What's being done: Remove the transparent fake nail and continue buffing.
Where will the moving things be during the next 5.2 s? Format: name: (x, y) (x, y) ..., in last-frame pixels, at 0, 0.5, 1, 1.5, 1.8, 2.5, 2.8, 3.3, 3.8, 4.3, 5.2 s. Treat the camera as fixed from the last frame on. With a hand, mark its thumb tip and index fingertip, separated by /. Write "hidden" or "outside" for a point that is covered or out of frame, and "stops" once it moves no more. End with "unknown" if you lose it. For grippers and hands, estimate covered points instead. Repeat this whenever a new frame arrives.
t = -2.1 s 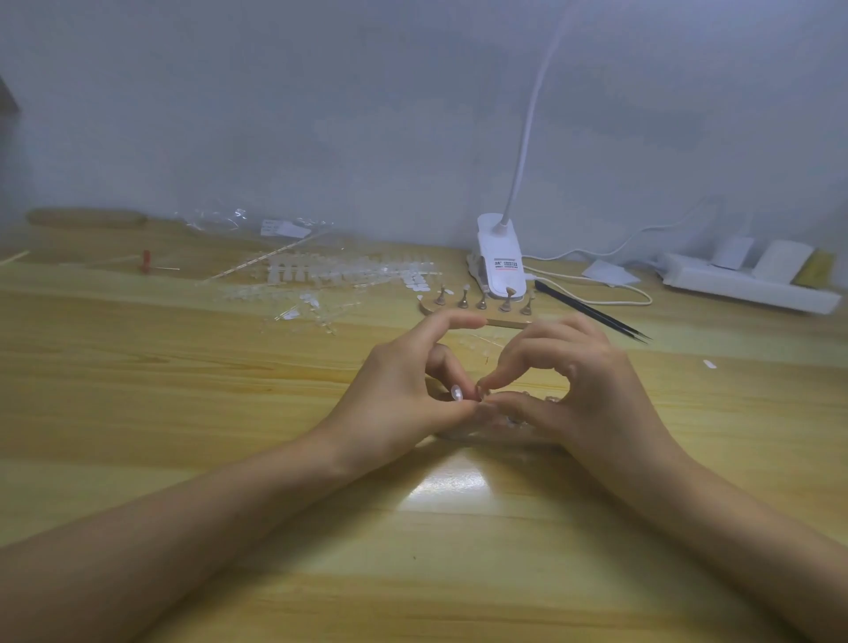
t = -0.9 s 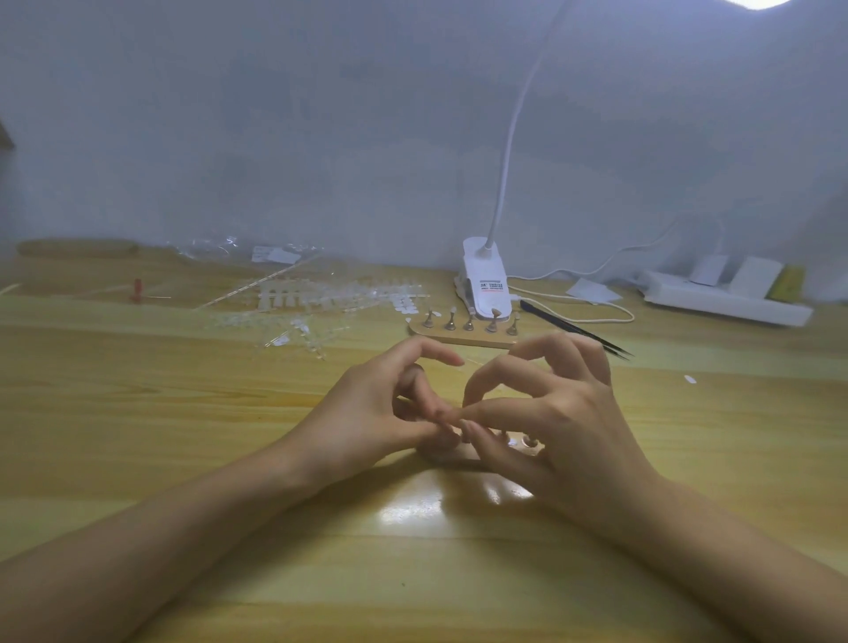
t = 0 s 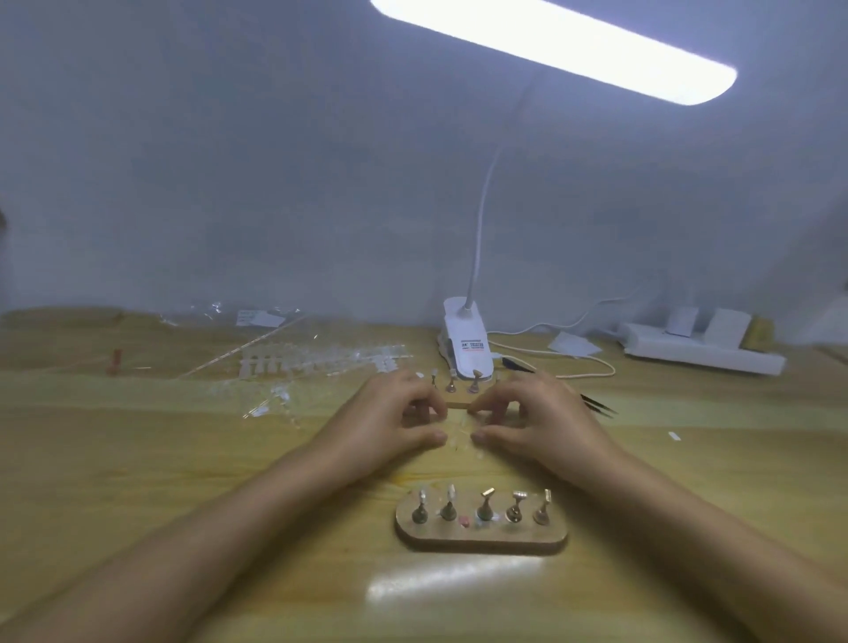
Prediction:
purple nail buffer block: hidden hidden hidden hidden hidden hidden hidden hidden hidden (544, 429) (487, 416)
transparent fake nail: hidden hidden hidden hidden (461, 436) (473, 409) (478, 412) (480, 399) (466, 409) (468, 410) (473, 407)
clear plastic strip of fake nails: (460, 434) (458, 435) (458, 436) (451, 439) (450, 438) (475, 443) stops
left hand: (449, 436)/(445, 414) (450, 443)/(451, 413) (456, 446)/(450, 422) (465, 456)/(453, 431) (463, 455)/(450, 430) (454, 458)/(456, 419) (456, 460)/(456, 424) (471, 453)/(458, 425) (467, 418)/(469, 407) (463, 404)/(461, 406) (469, 409)/(464, 411)
right hand: (465, 430)/(467, 408) (473, 442)/(467, 411) (476, 444)/(468, 416) (473, 439)/(472, 428) (470, 436)/(468, 430) (477, 402)/(481, 412) (481, 405)/(485, 416) (480, 393)/(485, 401) (466, 411)/(470, 409) (533, 432)/(542, 423) (486, 419)/(474, 400)

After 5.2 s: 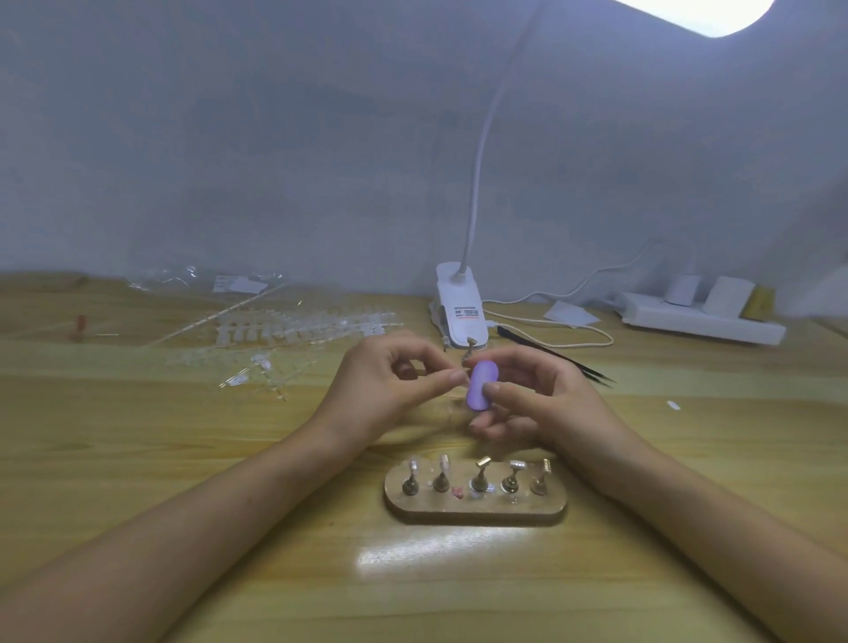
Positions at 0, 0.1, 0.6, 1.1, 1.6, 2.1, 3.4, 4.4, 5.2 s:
purple nail buffer block: (482, 384) (481, 386) (485, 391) (483, 397) (469, 408) (478, 397) (485, 389) (474, 407) (488, 385)
right hand: (481, 388)/(469, 368) (480, 390)/(469, 368) (480, 390)/(479, 379) (482, 387)/(483, 384) (471, 397)/(479, 392) (472, 388)/(478, 386) (482, 379)/(487, 379) (472, 388)/(479, 387) (488, 374)/(492, 373)

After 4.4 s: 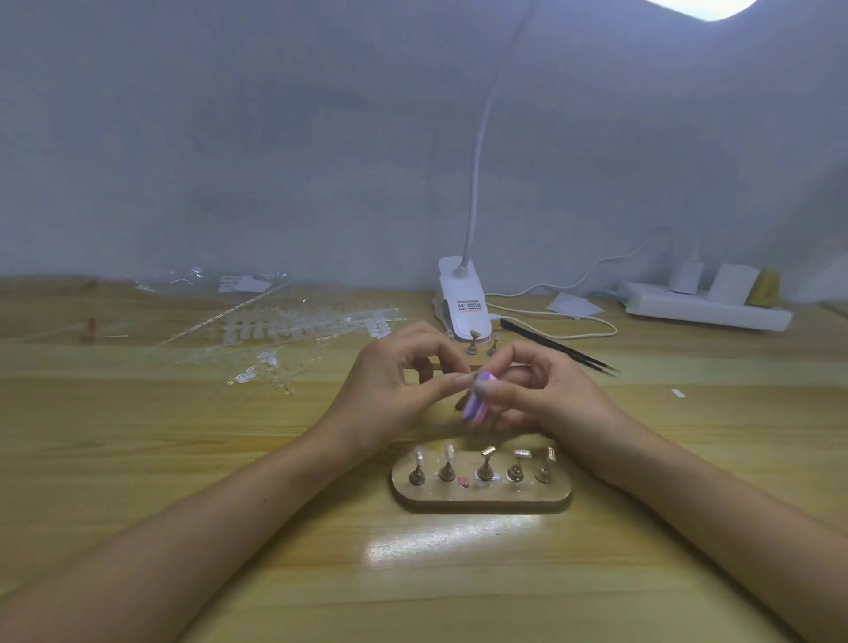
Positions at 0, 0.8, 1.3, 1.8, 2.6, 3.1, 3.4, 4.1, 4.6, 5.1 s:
purple nail buffer block: (478, 398) (492, 376) (475, 403) (479, 391) (487, 379) (476, 401) (492, 372) (497, 364) (483, 386) (476, 397)
right hand: (476, 380)/(483, 378) (491, 365)/(496, 364) (475, 383)/(484, 380) (479, 373)/(486, 374) (487, 371)/(490, 370) (480, 380)/(486, 378) (495, 364)/(494, 364) (499, 363)/(503, 361) (488, 372)/(491, 369) (483, 376)/(486, 372)

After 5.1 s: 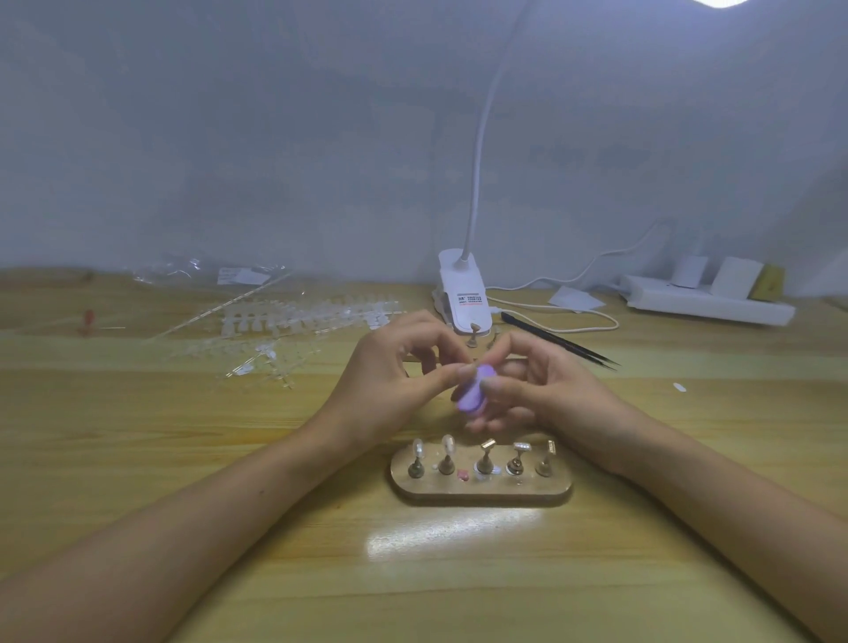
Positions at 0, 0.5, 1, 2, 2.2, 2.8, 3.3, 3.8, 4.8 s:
purple nail buffer block: (476, 390) (495, 359) (489, 372) (482, 378) (478, 385) (476, 392) (490, 367) (484, 377) (471, 393)

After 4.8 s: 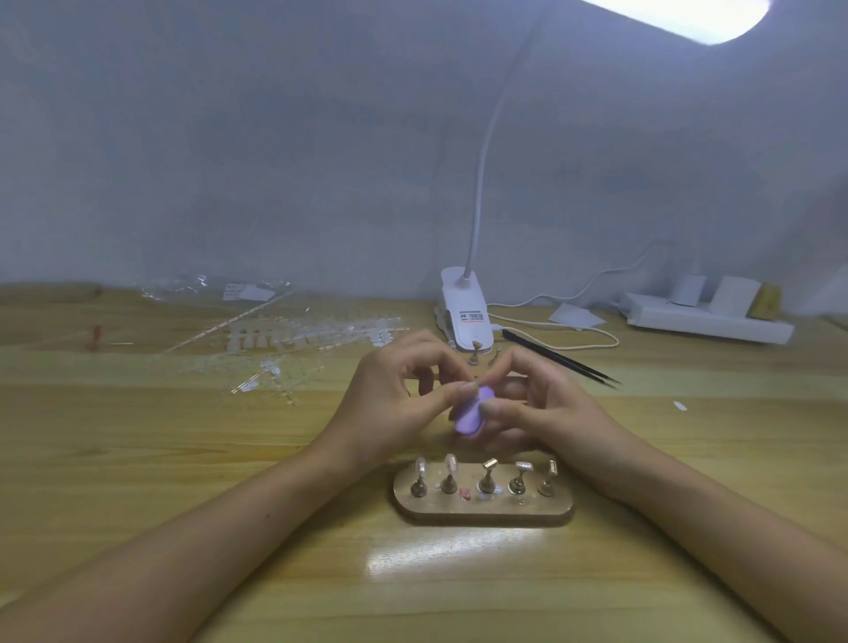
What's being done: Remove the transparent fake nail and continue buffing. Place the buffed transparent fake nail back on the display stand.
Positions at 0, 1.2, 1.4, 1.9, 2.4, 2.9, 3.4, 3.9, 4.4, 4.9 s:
purple nail buffer block: (473, 411) (482, 396) (473, 411) (496, 386) (491, 398) (486, 412) (488, 416) (488, 398) (497, 379) (478, 411)
right hand: (482, 399)/(486, 386) (489, 386)/(493, 378) (482, 394)/(487, 386) (502, 372)/(502, 373) (498, 377)/(501, 382) (487, 382)/(490, 389) (485, 384)/(486, 395) (491, 377)/(491, 383) (504, 372)/(502, 372) (489, 385)/(492, 384)

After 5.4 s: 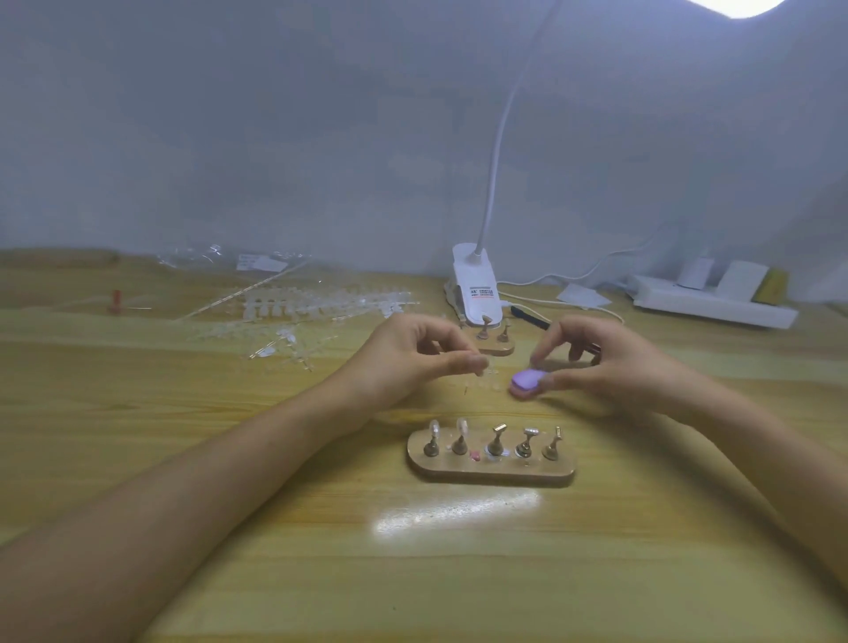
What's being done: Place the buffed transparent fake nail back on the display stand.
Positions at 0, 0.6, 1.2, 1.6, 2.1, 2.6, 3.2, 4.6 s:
transparent fake nail: (488, 365) (520, 249) (553, 424) (532, 423) (496, 424) (492, 424) (494, 423) (484, 431)
left hand: (498, 359)/(487, 370) (533, 258)/(493, 285) (498, 444)/(518, 382) (499, 443)/(521, 383) (518, 434)/(505, 361) (505, 432)/(498, 356) (510, 434)/(505, 344) (485, 388)/(481, 367)
right hand: (528, 383)/(539, 360) (500, 294)/(510, 264) (551, 437)/(552, 417) (531, 436)/(529, 419) (497, 437)/(496, 425) (489, 436)/(492, 423) (488, 391)/(503, 421) (482, 384)/(486, 353)

